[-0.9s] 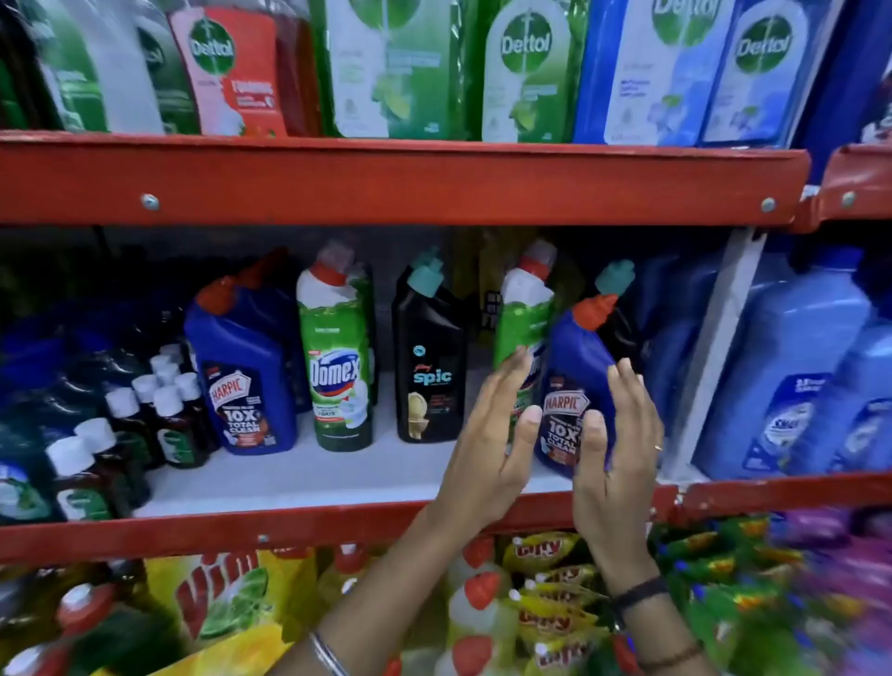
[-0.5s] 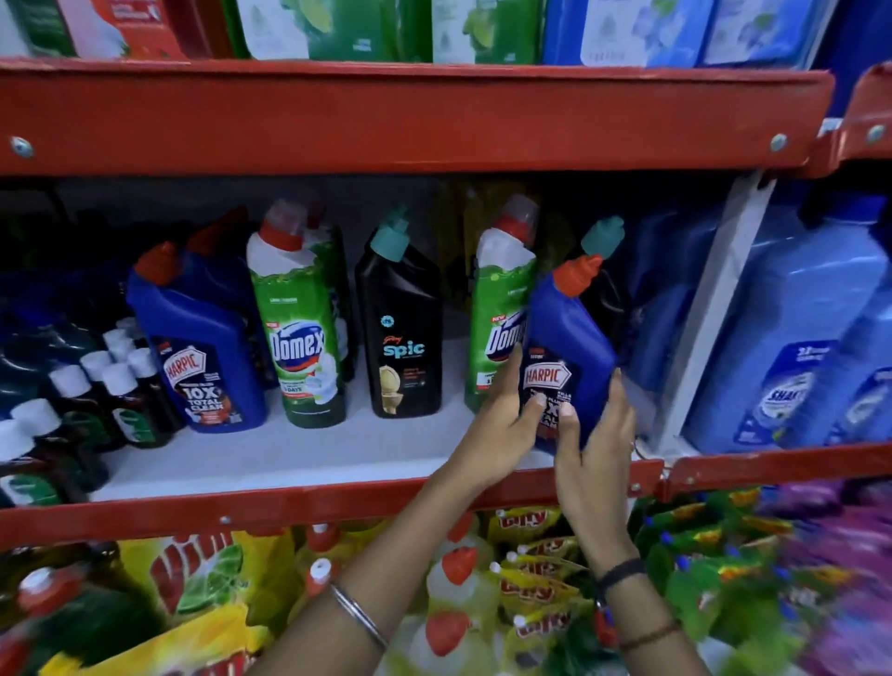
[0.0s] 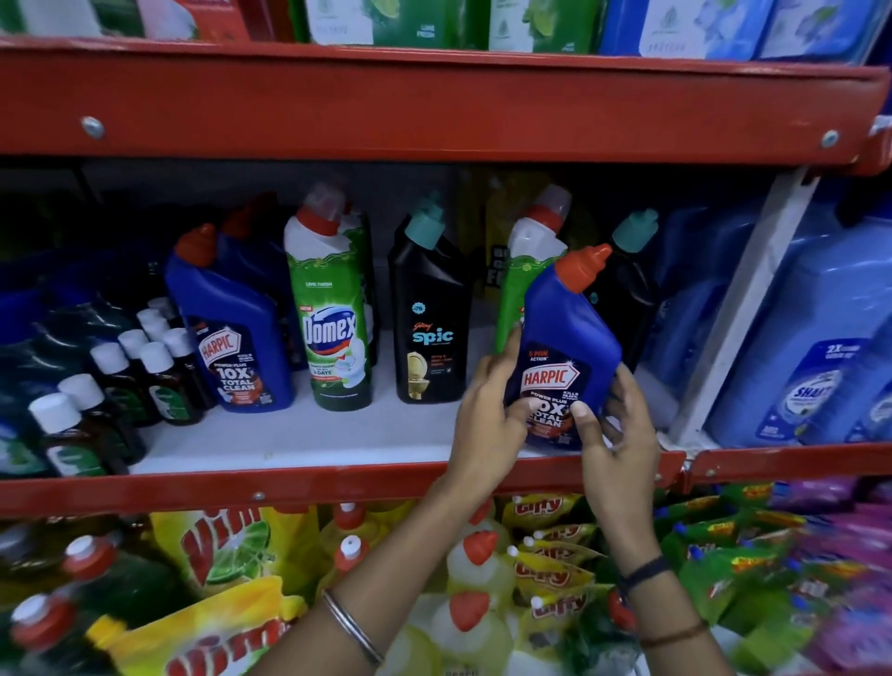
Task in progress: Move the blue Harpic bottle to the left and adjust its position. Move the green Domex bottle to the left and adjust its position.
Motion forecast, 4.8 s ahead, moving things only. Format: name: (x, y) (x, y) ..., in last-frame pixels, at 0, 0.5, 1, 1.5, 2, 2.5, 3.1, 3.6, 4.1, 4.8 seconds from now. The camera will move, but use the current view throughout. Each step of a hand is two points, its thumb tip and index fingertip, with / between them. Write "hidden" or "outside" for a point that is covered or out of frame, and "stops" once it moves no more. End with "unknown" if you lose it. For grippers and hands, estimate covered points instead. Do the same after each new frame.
blue Harpic bottle: (564, 353) (355, 338) (207, 346) (198, 359) (190, 362) stops
green Domex bottle: (527, 279) (527, 279) (527, 279) (527, 279) (527, 279) (532, 294) (513, 308) (359, 319) (318, 330) (311, 333)
left hand: (523, 403)/(517, 321) (328, 403)/(293, 325) (193, 414)/(140, 335) (180, 416)/(135, 348) (342, 373)/(333, 334) (511, 351)/(496, 309) (490, 373)/(465, 306) (343, 387)/(306, 323) (307, 398)/(269, 331) (453, 372)/(447, 323)
right hand: (577, 400)/(610, 357) (380, 392)/(407, 340) (238, 399)/(262, 345) (226, 403)/(251, 355) (449, 365)/(456, 346) (536, 346)/(540, 315) (513, 361)/(536, 325) (363, 374)/(385, 339) (320, 379)/(344, 347) (504, 368)/(523, 339)

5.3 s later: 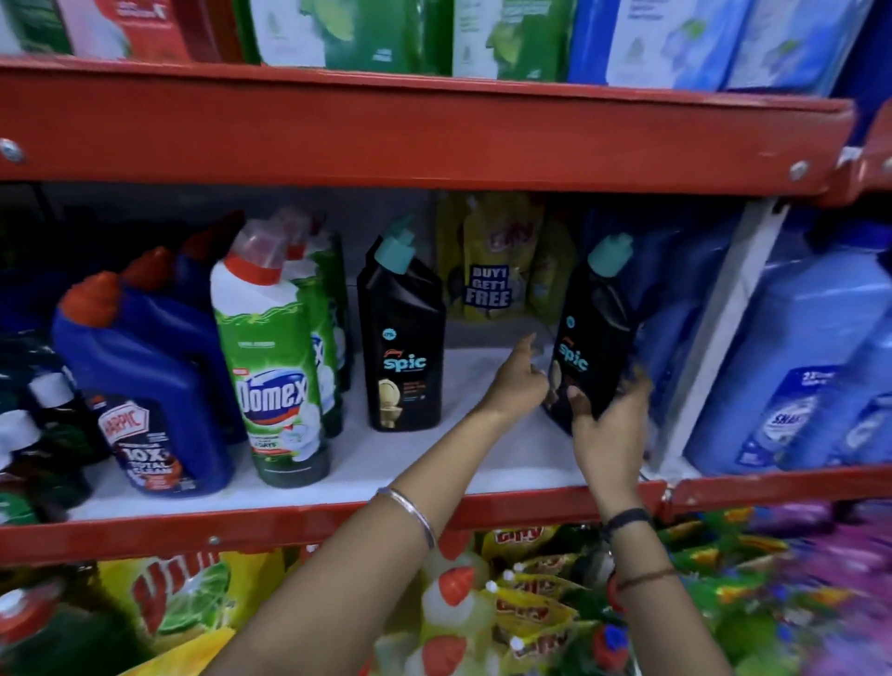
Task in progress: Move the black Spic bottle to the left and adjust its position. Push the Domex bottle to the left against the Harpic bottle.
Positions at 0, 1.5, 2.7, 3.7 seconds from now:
green Domex bottle: (270, 362) (270, 362) (253, 364) (221, 373)
black Spic bottle: (591, 342) (406, 367) (400, 373) (400, 373)
left hand: (538, 372)/(529, 333) (379, 417)/(357, 363) (208, 428)/(214, 373) (10, 453)/(34, 386)
right hand: (579, 393)/(627, 363) (420, 424)/(438, 372) (286, 457)/(314, 391) (171, 488)/(213, 421)

